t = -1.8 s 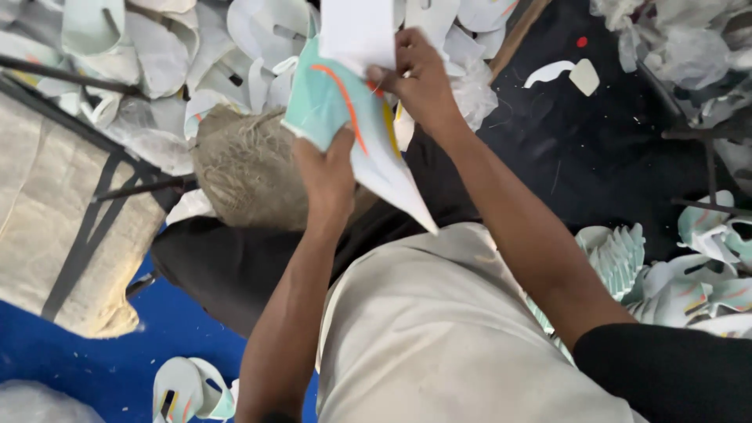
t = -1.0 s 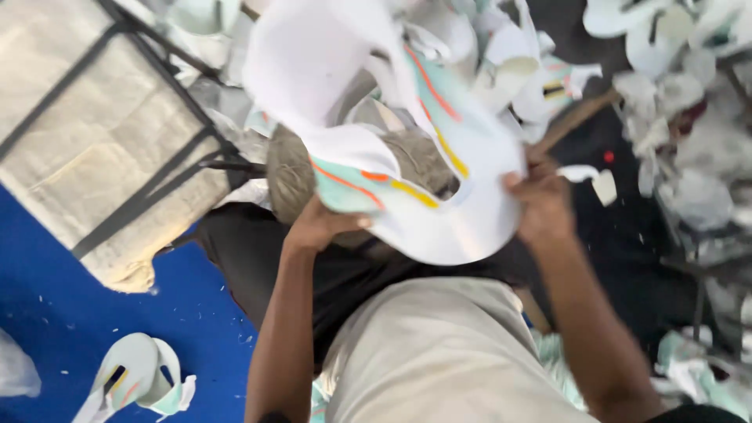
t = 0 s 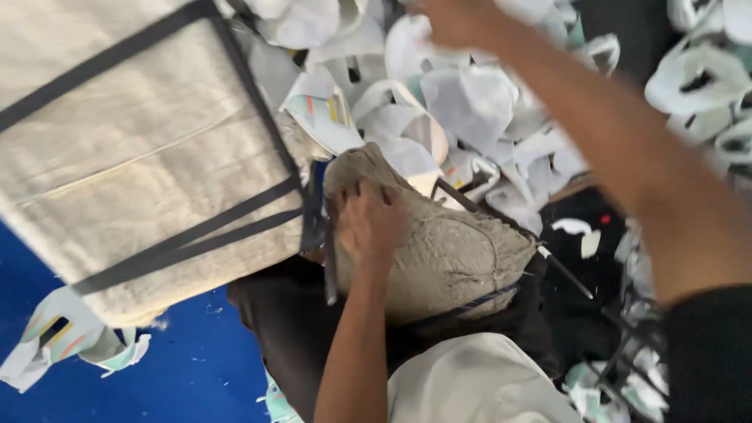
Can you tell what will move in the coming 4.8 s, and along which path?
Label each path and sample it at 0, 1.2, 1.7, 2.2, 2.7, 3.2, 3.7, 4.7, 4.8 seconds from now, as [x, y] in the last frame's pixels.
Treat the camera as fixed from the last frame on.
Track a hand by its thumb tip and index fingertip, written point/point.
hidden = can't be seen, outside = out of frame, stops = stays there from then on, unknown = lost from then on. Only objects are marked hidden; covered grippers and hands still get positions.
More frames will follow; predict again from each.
white and mint shoe upper: [470, 103] [461, 149] [470, 324] [483, 375] [454, 350] [474, 198] [478, 208] [515, 283] [510, 278]
left hand: [387, 190]/[371, 190] [375, 208]/[348, 187] [540, 402]/[539, 366] outside/[574, 383] [503, 416]/[502, 373] [559, 272]/[558, 243] [556, 263]/[550, 224] [518, 358]/[531, 349] [526, 364]/[536, 353]
right hand: [405, 79]/outside [503, 191]/[500, 163] [648, 371]/[676, 342] outside [532, 358]/[516, 331] [585, 191]/[582, 195] [588, 192]/[578, 199] [595, 331]/[620, 311] [541, 325]/[558, 296]

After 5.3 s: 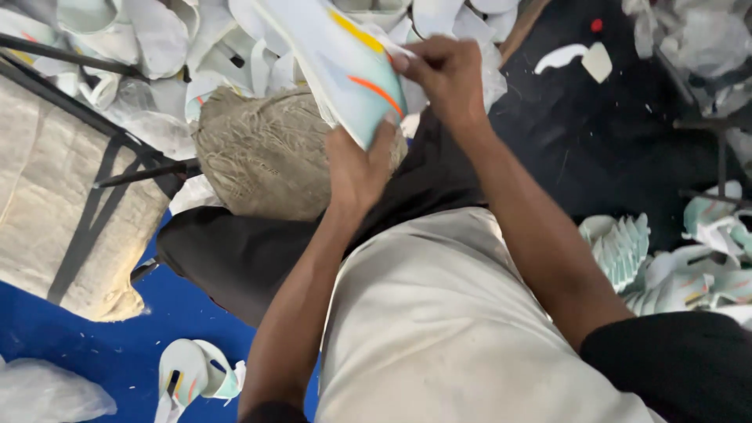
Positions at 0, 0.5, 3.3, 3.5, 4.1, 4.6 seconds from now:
white and mint shoe upper: [341, 65] [318, 63] hidden hidden hidden hidden
white and mint shoe upper: hidden hidden outside [282, 8] [277, 29] [344, 68]
left hand: [388, 120]/[381, 116] [361, 127]/[351, 107] [206, 108]/[204, 116] [195, 122]/[188, 124] [200, 156]/[198, 160] [222, 134]/[236, 121]
right hand: [397, 63]/[401, 53] [376, 61]/[385, 80] [256, 3]/outside [303, 12]/outside [318, 25]/[321, 18] [437, 29]/outside

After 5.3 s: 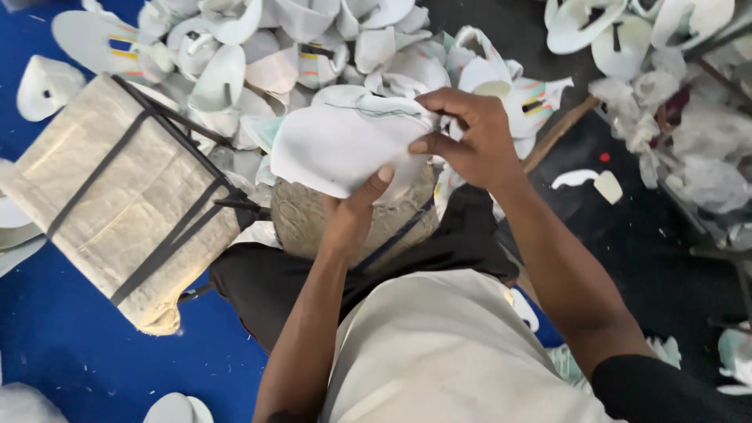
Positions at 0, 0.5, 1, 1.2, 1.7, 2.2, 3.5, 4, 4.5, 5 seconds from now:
white and mint shoe upper: [350, 143] [357, 147] [356, 173] [381, 137] [363, 129] [369, 141] [378, 123] [394, 133] [388, 203] [410, 135]
left hand: [384, 169]/[367, 139] [398, 157]/[392, 135] [374, 194]/[367, 172] [404, 154]/[389, 132] [409, 142]/[404, 126] [374, 104]/[381, 104] [406, 164]/[404, 157] [417, 192]/[419, 179] [362, 217]/[372, 201] [410, 157]/[403, 134]
right hand: [419, 150]/[419, 106] [416, 166]/[414, 154] [417, 174]/[414, 170] [439, 120]/[439, 134] [420, 102]/[427, 106] [412, 105]/[421, 109] [426, 132]/[430, 132] [455, 124]/[453, 139] [398, 181]/[399, 171] [435, 112]/[440, 113]

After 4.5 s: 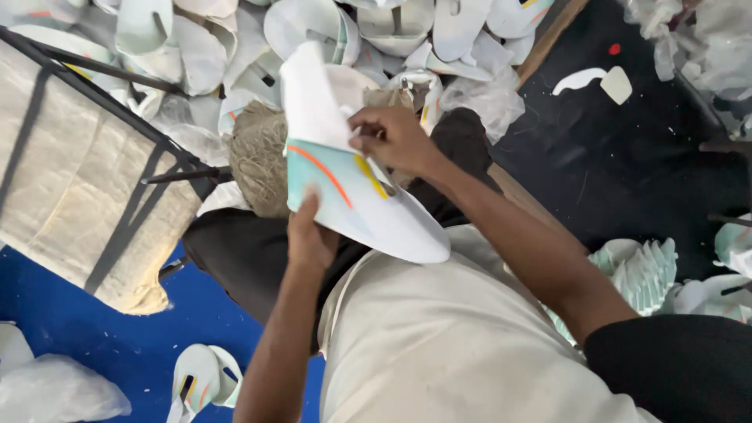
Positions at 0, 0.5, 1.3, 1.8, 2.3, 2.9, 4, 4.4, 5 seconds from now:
white and mint shoe upper: [347, 170] [359, 84] [315, 81] hidden hidden hidden hidden hidden hidden
white and mint shoe upper: hidden hidden hidden hidden [326, 138] [326, 138] [248, 1] [249, 110] [245, 154]
left hand: [317, 194]/[330, 170] [363, 112]/[352, 83] [294, 163]/[269, 133] [251, 138]/[247, 142] [248, 135]/[242, 142] [237, 124]/[232, 124] [239, 127]/[233, 131] [284, 160]/[252, 132] [285, 169]/[268, 131]
right hand: [354, 143]/[354, 130] [384, 48]/[391, 48] [416, 104]/[423, 61] unknown

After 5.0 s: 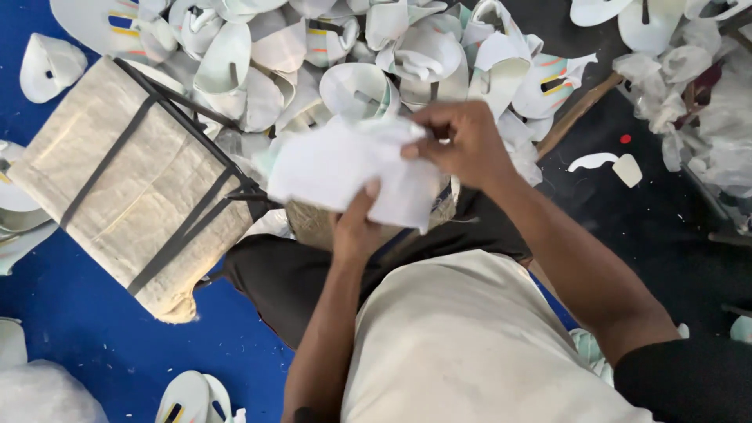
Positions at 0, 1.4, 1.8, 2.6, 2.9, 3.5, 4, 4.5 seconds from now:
white and mint shoe upper: [350, 170] [394, 121] [386, 124] [418, 112] [415, 146] [401, 109] [389, 117] [439, 162]
left hand: [378, 190]/[360, 154] [432, 121]/[427, 110] [427, 136]/[417, 112] [435, 151]/[430, 140] [442, 204]/[441, 189] [433, 158]/[430, 149] [422, 167]/[418, 155] [437, 232]/[442, 179]
right hand: [405, 148]/[408, 123] [454, 77]/[457, 92] [437, 91]/[440, 93] [490, 114]/[489, 86] [476, 151]/[490, 128] [453, 117]/[456, 111] [444, 114]/[444, 121] [443, 144]/[443, 134]

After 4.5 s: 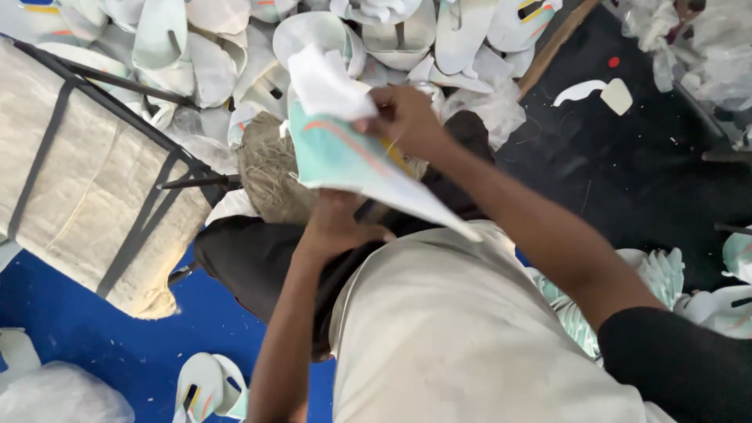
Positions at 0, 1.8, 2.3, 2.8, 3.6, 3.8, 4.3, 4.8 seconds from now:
white and mint shoe upper: [244, 120] [244, 120] [244, 120] [244, 120] [135, 25] [44, 41] outside outside
left hand: [371, 219]/[364, 162] [255, 173]/[246, 177] [232, 156]/[225, 163] [221, 156]/[212, 155] [231, 177]/[223, 182] [220, 173]/[230, 173] [177, 185]/[199, 146] [314, 198]/[299, 168]

